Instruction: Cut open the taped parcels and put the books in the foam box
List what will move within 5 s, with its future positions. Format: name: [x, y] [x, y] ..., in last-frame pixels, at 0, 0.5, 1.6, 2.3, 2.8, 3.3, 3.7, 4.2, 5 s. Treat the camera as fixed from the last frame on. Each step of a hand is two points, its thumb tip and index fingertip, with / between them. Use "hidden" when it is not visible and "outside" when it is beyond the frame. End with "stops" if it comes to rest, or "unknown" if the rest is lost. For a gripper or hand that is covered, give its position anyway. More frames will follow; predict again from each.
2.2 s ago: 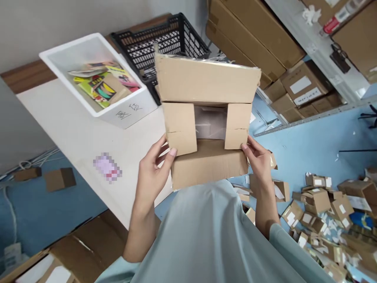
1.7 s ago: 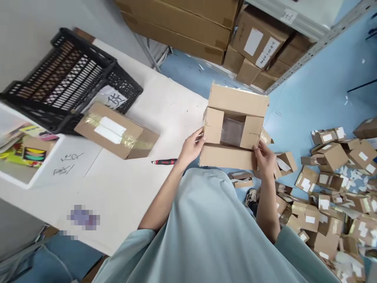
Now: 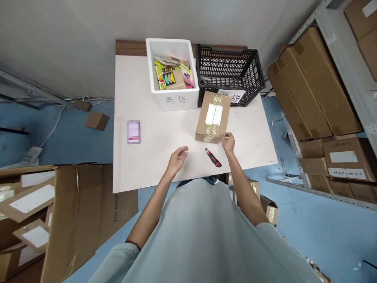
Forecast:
taped cardboard parcel with white labels: [213, 117] [189, 120] [184, 120] [183, 145] [185, 141] [190, 148] [190, 148] [188, 145] [188, 150]
left hand: [188, 152]/[188, 147] [177, 148]/[173, 138] [187, 138]/[182, 138] [169, 164]/[162, 154] [164, 157]/[162, 150] [163, 149]/[166, 153] [171, 170]/[171, 165] [162, 153]/[163, 150] [169, 159]/[165, 154]
right hand: [221, 132]/[223, 134] [198, 139]/[203, 142] [196, 137]/[200, 138] [209, 148]/[208, 144] [208, 148]/[207, 142] unknown

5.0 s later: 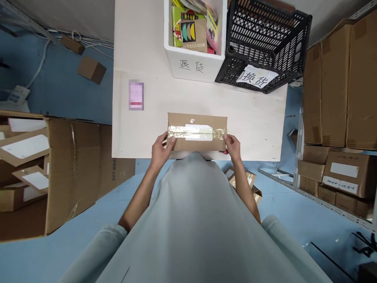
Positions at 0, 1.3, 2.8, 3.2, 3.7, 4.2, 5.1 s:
taped cardboard parcel with white labels: [197, 132] [180, 128] [182, 131] [180, 129] [199, 130] [201, 128] [194, 129]
red and black utility knife: [225, 152] [225, 152] [215, 148] [217, 147] [244, 134] [235, 126] [177, 131]
left hand: [175, 137]/[171, 130] [150, 131]/[149, 131] [153, 131]/[152, 130] [155, 129]/[151, 129] [176, 129]/[171, 130] [175, 128]/[174, 127] [171, 133]/[174, 127]
right hand: [225, 135]/[225, 135] [197, 133]/[199, 135] [216, 140]/[217, 139] [220, 152]/[219, 148] [244, 135]/[239, 135] [234, 121]/[232, 125] [188, 134]/[183, 127]

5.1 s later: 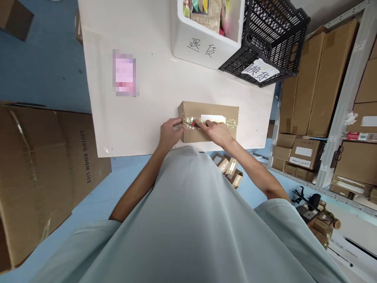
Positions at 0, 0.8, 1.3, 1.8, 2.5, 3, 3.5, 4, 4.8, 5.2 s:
taped cardboard parcel with white labels: [209, 123] [209, 123] [206, 122] [208, 122] [206, 120] [200, 119] [211, 116] [214, 120] stops
red and black utility knife: [200, 126] [212, 125] [243, 129] [229, 125] [245, 125] [236, 127] [253, 124] [243, 122] [202, 129] [201, 135]
left hand: [185, 126]/[186, 119] [184, 126]/[184, 120] [185, 124]/[181, 119] [189, 122]/[184, 119] [187, 122]/[182, 118] [174, 123]/[169, 116] [181, 128]/[180, 119] [189, 110]/[185, 98] [195, 113]/[196, 104] [195, 116]/[196, 107]
right hand: [205, 128]/[196, 120] [219, 128]/[207, 121] [247, 133]/[235, 125] [226, 128]/[217, 122] [241, 128]/[235, 124] [230, 129]/[224, 126] [245, 125]/[240, 120] [242, 125]/[238, 118] [202, 135]/[202, 125] [203, 140]/[203, 135]

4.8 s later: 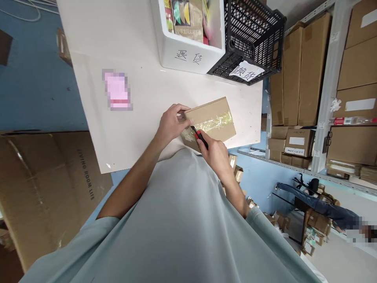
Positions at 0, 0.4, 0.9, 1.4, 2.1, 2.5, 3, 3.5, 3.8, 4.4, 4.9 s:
red and black utility knife: [200, 137] [201, 142] [200, 149] [214, 154] [239, 130] [234, 125] [233, 120] [234, 127] [236, 130] [233, 120] [233, 127]
left hand: [191, 121]/[191, 112] [191, 124]/[191, 115] [190, 124]/[191, 115] [192, 122]/[186, 111] [229, 120]/[228, 118] [228, 121]/[227, 117] [228, 122]/[228, 116] [228, 121]/[227, 118] stops
right hand: [199, 140]/[198, 131] [201, 145]/[201, 140] [206, 154]/[202, 145] [220, 156]/[210, 148] [241, 132]/[232, 129] [237, 128]/[232, 123] [236, 128]/[233, 120] [241, 136]/[236, 129] [242, 137]/[237, 131] [237, 126]/[233, 116] [239, 134]/[233, 128]

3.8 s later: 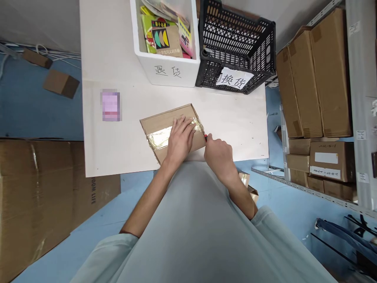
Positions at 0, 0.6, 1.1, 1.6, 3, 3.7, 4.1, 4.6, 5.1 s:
taped cardboard parcel with white labels: [173, 133] [171, 132] [174, 133] [157, 141] [208, 137] [207, 136] [208, 137] [207, 138] [187, 136]
red and black utility knife: [207, 138] [202, 127] [204, 134] [207, 138] [228, 137] [197, 140] [227, 138] [242, 137] [232, 139]
left hand: [194, 130]/[198, 126] [194, 130]/[197, 125] [193, 130]/[196, 126] [152, 145]/[154, 132] [188, 142]/[186, 137] [187, 142]/[186, 135] [186, 142]/[186, 136] [185, 142]/[184, 136] [161, 144]/[157, 139]
right hand: [212, 146]/[211, 139] [204, 133]/[205, 123] [210, 142]/[207, 136] [205, 134]/[203, 135] [227, 139]/[225, 135] [204, 140]/[199, 139] [233, 138]/[230, 139] [241, 139]/[240, 137] unknown

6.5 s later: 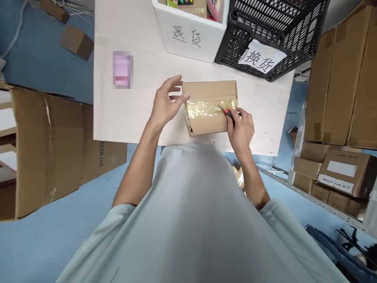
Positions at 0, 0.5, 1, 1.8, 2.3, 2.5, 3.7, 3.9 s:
taped cardboard parcel with white labels: [210, 108] [210, 112] [202, 109] [196, 109] [220, 116] [201, 115] [184, 118] [185, 118]
red and black utility knife: [229, 115] [211, 121] [191, 125] [205, 132] [232, 139] [229, 146] [221, 118] [223, 126]
left hand: [189, 96]/[182, 80] [190, 100]/[186, 89] [186, 100]/[187, 89] [196, 125]/[199, 93] [210, 100]/[218, 94] [222, 101]/[226, 97] [219, 116]/[223, 104] [217, 116]/[223, 104]
right hand: [230, 117]/[227, 109] [210, 121]/[210, 115] [190, 130]/[193, 117] [200, 136]/[209, 126] [229, 137]/[228, 134] [230, 138]/[225, 137] [219, 129]/[222, 118] [219, 132]/[224, 123]

